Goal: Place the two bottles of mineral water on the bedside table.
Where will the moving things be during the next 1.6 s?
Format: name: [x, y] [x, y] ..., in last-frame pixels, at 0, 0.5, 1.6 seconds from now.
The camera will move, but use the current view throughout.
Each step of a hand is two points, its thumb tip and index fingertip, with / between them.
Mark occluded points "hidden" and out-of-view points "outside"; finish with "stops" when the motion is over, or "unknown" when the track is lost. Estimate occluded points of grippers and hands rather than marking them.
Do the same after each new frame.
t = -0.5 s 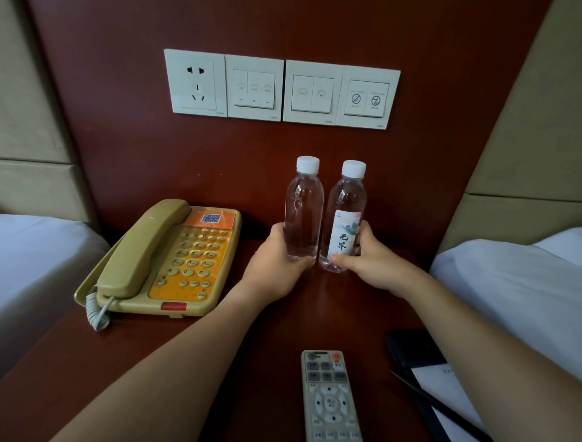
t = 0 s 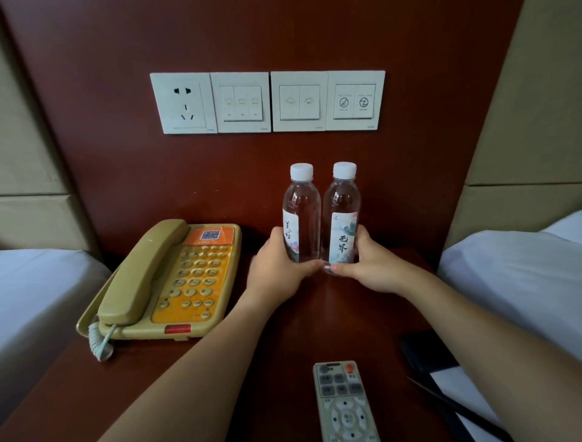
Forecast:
left hand: [323, 265]/[296, 240] [325, 258]/[295, 242] [316, 250]/[285, 239]

